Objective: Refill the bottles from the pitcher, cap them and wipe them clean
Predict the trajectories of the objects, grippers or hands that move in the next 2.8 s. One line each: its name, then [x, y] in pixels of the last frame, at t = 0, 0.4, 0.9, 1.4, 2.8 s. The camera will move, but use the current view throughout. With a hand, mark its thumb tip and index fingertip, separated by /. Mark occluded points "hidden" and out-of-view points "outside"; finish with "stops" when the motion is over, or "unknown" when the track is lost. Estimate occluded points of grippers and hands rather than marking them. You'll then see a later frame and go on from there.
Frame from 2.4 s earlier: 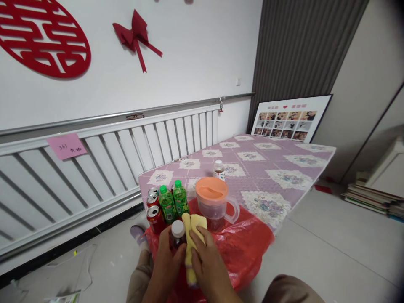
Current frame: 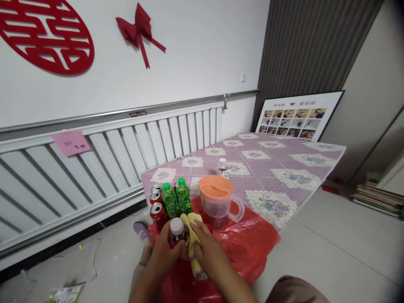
yellow cloth: [194, 236] [191, 229] [197, 245] [192, 233] hidden

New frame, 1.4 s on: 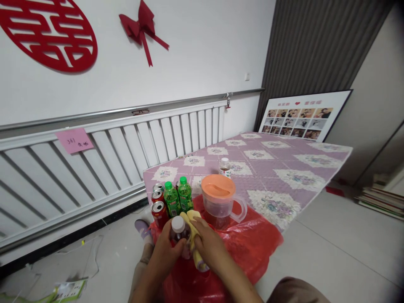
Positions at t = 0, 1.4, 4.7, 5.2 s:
yellow cloth: [194, 232] hidden [193, 228] [191, 222]

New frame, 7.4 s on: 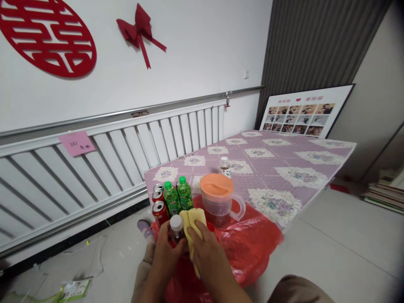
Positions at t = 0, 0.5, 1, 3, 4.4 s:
clear bottle with white cap: [178, 232] [180, 234] [178, 232] [169, 235] [182, 236]
yellow cloth: [193, 229] [195, 234] [191, 226] [187, 236] [199, 245]
right hand: [197, 244]/[187, 228] [197, 237]/[188, 230] [196, 237]/[187, 221] [189, 246]/[184, 228] [204, 250]/[194, 233]

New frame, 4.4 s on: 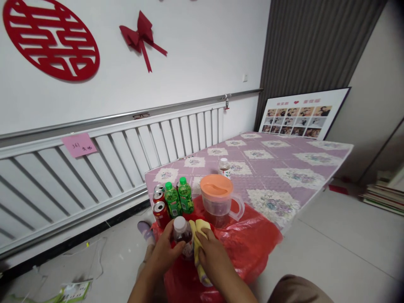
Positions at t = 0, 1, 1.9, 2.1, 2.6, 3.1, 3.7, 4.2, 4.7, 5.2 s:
yellow cloth: [199, 244] [198, 233] [199, 244] [197, 230] [197, 232] [203, 254] [195, 234] [199, 243] [182, 214] [181, 206]
right hand: [204, 249]/[194, 233] [197, 237]/[189, 235] [202, 247]/[194, 230] [201, 243]/[191, 226] [194, 227]/[182, 225] [199, 242]/[191, 237] [197, 244]/[188, 225] [203, 245]/[195, 228] [184, 238]/[172, 220] [189, 220]/[178, 211]

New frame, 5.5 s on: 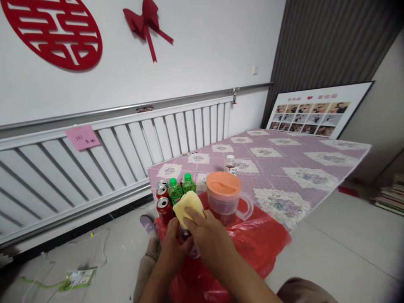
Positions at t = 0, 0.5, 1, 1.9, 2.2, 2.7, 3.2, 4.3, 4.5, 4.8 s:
clear bottle with white cap: [187, 237] [188, 233] [186, 232] [187, 229] [189, 230] stops
yellow cloth: [188, 209] [196, 214] [201, 227] [204, 228] [205, 227] [205, 231] [203, 226] [204, 231] [205, 230] [207, 233]
left hand: [191, 236]/[187, 220] [190, 236]/[186, 215] [190, 235]/[187, 217] [194, 236]/[184, 217] [189, 241]/[189, 215] [194, 236]/[188, 213] [190, 238]/[188, 214] [189, 237]/[188, 211] [191, 238]/[192, 213] [193, 235]/[189, 216]
right hand: [194, 228]/[182, 220] [199, 224]/[190, 214] [205, 245]/[193, 228] [203, 251]/[191, 237] [208, 245]/[195, 229] [205, 254]/[191, 237] [208, 243]/[196, 227] [204, 243]/[204, 217] [206, 241]/[203, 216] [208, 252]/[197, 228]

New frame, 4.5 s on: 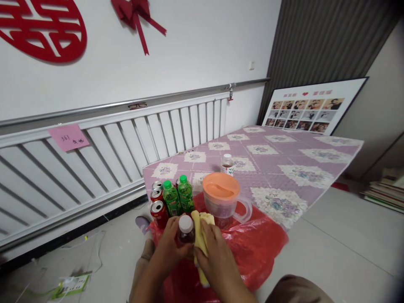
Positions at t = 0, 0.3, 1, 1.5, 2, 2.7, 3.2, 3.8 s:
yellow cloth: [201, 235] [203, 238] [193, 215] [198, 230] [200, 244] [193, 226] [196, 241] [196, 242]
left hand: [187, 244]/[187, 217] [188, 241]/[185, 220] [190, 240]/[185, 218] [189, 236]/[182, 219] [187, 239]/[181, 217] [187, 232]/[185, 218] [185, 230]/[181, 220] [184, 229]/[180, 219]
right hand: [203, 247]/[200, 220] [205, 259]/[193, 233] [203, 227]/[187, 215] [203, 240]/[189, 221] [204, 246]/[192, 229] [197, 239]/[187, 221] [199, 245]/[191, 229] [198, 249]/[190, 231]

